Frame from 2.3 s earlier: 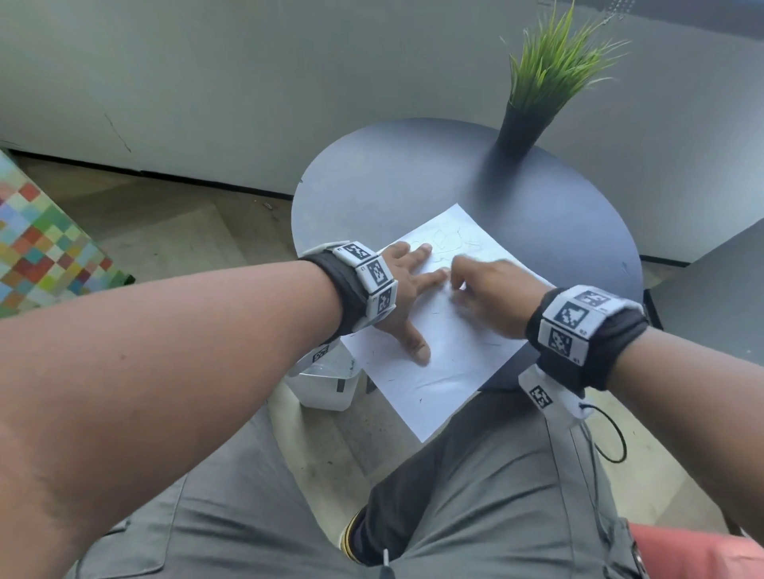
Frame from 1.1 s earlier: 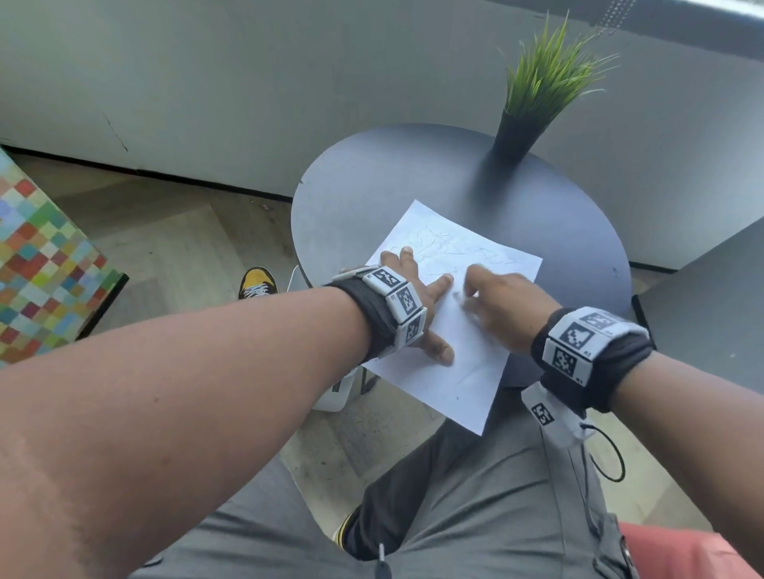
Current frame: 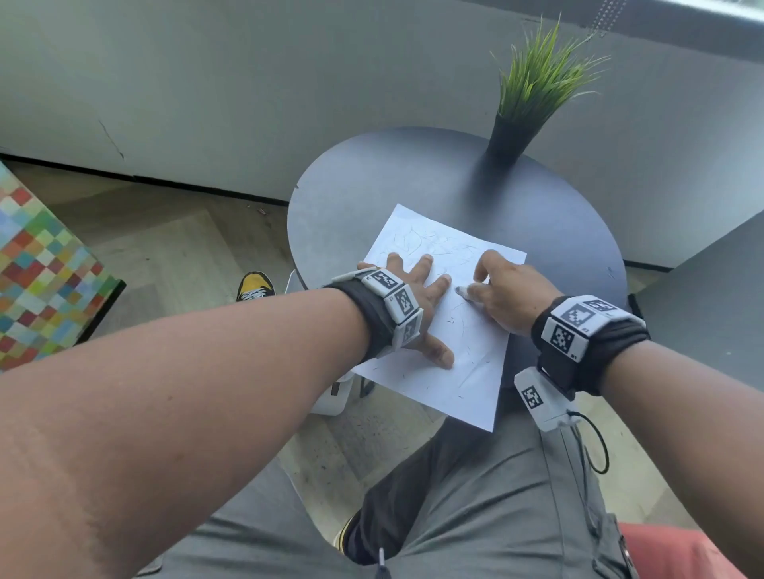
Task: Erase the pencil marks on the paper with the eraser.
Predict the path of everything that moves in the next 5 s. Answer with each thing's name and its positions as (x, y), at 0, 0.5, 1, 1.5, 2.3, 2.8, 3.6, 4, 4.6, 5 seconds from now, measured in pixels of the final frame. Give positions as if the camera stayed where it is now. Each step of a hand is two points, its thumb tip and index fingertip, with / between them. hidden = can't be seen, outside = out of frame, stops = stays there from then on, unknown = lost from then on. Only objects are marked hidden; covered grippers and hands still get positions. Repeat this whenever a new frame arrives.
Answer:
white paper sheet with pencil marks: (438, 308) (436, 308) (436, 308) (436, 308) (436, 308) (435, 305) (412, 324) stops
small white eraser: (464, 293) (463, 292) (455, 296) (436, 338) (467, 308) (450, 336) (484, 300) (452, 325) (449, 333) (459, 314)
left hand: (458, 360)/(447, 272) (459, 360)/(449, 272) (458, 360)/(449, 274) (441, 366)/(448, 274) (437, 365)/(461, 281) (443, 366)/(458, 277) (461, 352)/(455, 290) (451, 357)/(465, 270) stops
right hand: (463, 286)/(479, 286) (463, 293)/(476, 295) (452, 296)/(460, 295) (444, 334)/(455, 331) (467, 303)/(475, 303) (456, 330)/(464, 328) (480, 297)/(499, 299) (458, 320)/(466, 317) (459, 331)/(463, 330) (466, 306)/(466, 305)

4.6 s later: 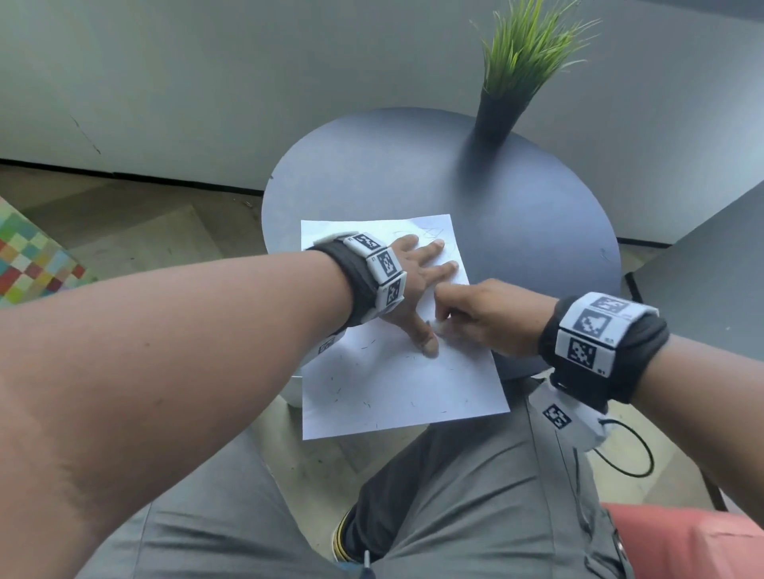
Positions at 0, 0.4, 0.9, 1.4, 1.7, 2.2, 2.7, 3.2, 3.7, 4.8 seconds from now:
white paper sheet with pencil marks: (390, 318) (392, 317) (390, 318) (401, 283) (403, 283) (403, 284) (403, 284) (403, 284) (400, 287) (406, 306)
small white eraser: (434, 326) (444, 305) (439, 339) (461, 291) (431, 326) (443, 318) (447, 307) (418, 332) (455, 291) (414, 326)
left hand: (436, 351)/(451, 259) (436, 351)/(454, 261) (432, 356)/(452, 259) (424, 329)/(441, 264) (422, 360)/(436, 263) (427, 368)/(448, 266) (430, 368)/(447, 266) (429, 368)/(440, 261) (419, 329)/(412, 249) (407, 364)/(415, 262)
right hand: (444, 323)/(448, 321) (451, 297)/(451, 296) (444, 339)/(450, 338) (459, 287)/(471, 288) (433, 322)/(441, 318) (444, 318)/(454, 314) (448, 304)/(457, 303) (422, 333)/(431, 327) (452, 287)/(467, 286) (418, 320)/(426, 318)

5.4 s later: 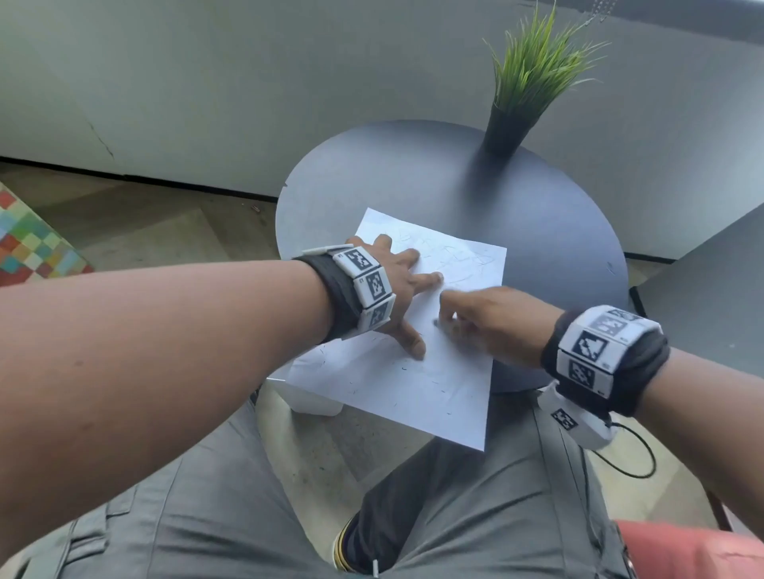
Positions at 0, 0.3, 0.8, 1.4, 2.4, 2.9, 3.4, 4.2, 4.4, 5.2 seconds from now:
white paper sheet with pencil marks: (406, 320) (407, 320) (407, 319) (419, 320) (419, 332) (420, 331) (424, 343) (456, 341) stops
small white eraser: (441, 324) (443, 314) (450, 296) (448, 284) (416, 296) (413, 318) (464, 275) (377, 315) (397, 288) (399, 283)
left hand: (435, 352)/(443, 271) (438, 353)/(442, 270) (371, 291)/(388, 257) (381, 307)/(392, 267) (413, 361)/(410, 269) (418, 360)/(411, 266) (405, 337)/(397, 265) (393, 346)/(393, 261) stops
right hand: (449, 325)/(450, 324) (445, 315)/(454, 313) (444, 315)/(456, 303) (442, 299)/(446, 290) (421, 293)/(424, 294) (413, 311)/(422, 311) (461, 276)/(468, 272) (385, 310)/(389, 308) (392, 284)/(399, 281) (395, 280)/(406, 279)

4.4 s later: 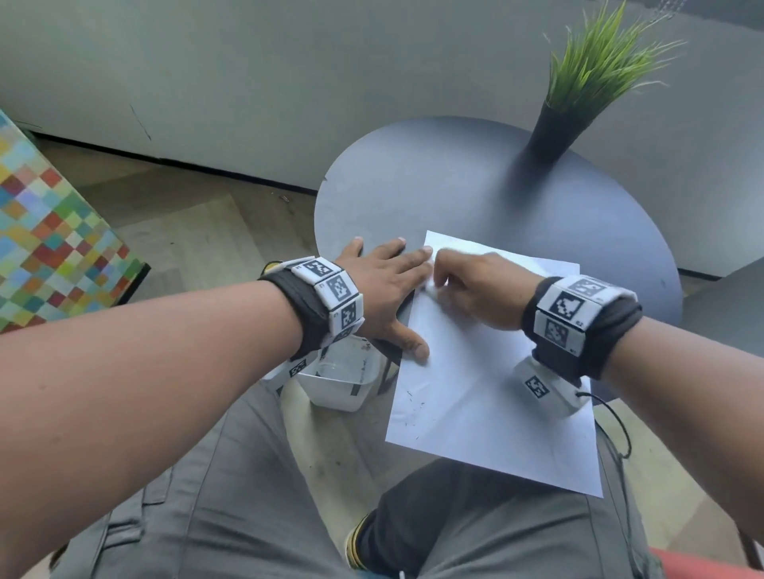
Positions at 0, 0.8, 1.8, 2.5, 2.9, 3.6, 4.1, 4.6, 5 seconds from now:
small white eraser: (438, 294) (440, 289) (430, 314) (450, 314) (473, 296) (460, 332) (489, 301) (471, 332) (458, 344)
left hand: (433, 355)/(433, 261) (433, 360)/(432, 261) (431, 362)/(439, 265) (431, 363)/(440, 263) (438, 365)/(450, 270) (463, 361)/(445, 265) (474, 364)/(473, 285) (465, 372)/(476, 273) (453, 377)/(469, 269)
right hand: (433, 289)/(441, 286) (437, 286)/(448, 285) (430, 310)/(435, 308) (447, 309)/(461, 311) (470, 292)/(479, 290) (467, 335)/(473, 333) (499, 302)/(491, 295) (484, 337)/(478, 332) (474, 350)/(470, 349)

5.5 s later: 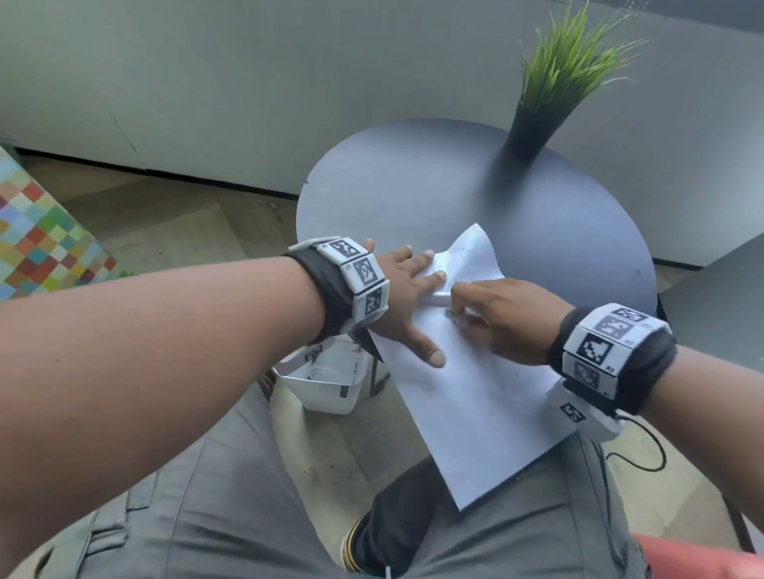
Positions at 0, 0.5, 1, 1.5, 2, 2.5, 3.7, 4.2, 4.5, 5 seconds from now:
white paper sheet with pencil marks: (470, 358) (468, 367) (465, 370) (465, 368) (465, 368) (465, 368) (434, 370) stops
small white eraser: (451, 314) (438, 328) (425, 336) (469, 302) (462, 298) (454, 331) (453, 317) (475, 289) (478, 297) (479, 316)
left hand: (439, 361)/(443, 267) (434, 364)/(442, 260) (428, 362)/(443, 260) (429, 366)/(457, 271) (430, 367)/(460, 271) (431, 369)/(466, 278) (437, 363)/(463, 267) (435, 365)/(462, 269) (436, 366)/(472, 275) (440, 365)/(481, 281)
right hand: (458, 317)/(461, 317) (450, 327)/(450, 325) (440, 344)/(438, 339) (478, 308)/(481, 308) (469, 301)/(464, 298) (464, 336)/(465, 335) (469, 326)/(467, 326) (482, 296)/(486, 297) (485, 302)/(485, 301) (483, 319)/(488, 319)

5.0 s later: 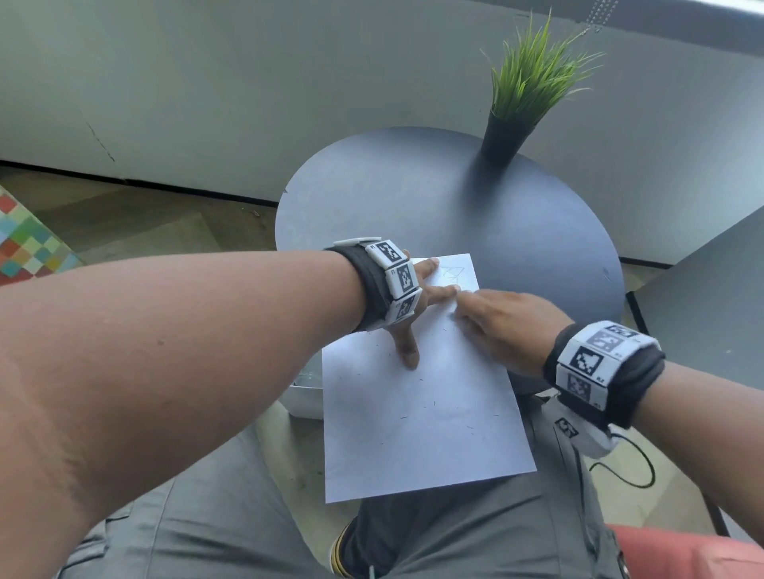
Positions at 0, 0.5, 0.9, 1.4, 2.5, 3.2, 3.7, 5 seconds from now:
white paper sheet with pencil marks: (414, 370) (414, 370) (414, 370) (415, 369) (423, 346) (425, 346) (448, 355) (472, 374)
small white eraser: (456, 316) (440, 344) (459, 309) (432, 333) (480, 300) (496, 253) (457, 302) (408, 320)
left hand: (419, 366)/(458, 283) (422, 369)/(468, 285) (420, 371)/(466, 287) (414, 365)/(452, 279) (324, 300)/(292, 304) (357, 337)/(336, 365) (390, 344)/(365, 373) (422, 363)/(392, 282)
right hand: (460, 320)/(465, 319) (457, 352)/(457, 350) (466, 312)/(461, 305) (444, 348)/(441, 341) (477, 299)/(488, 301) (481, 266)/(482, 266) (460, 317)/(471, 310) (415, 324)/(414, 318)

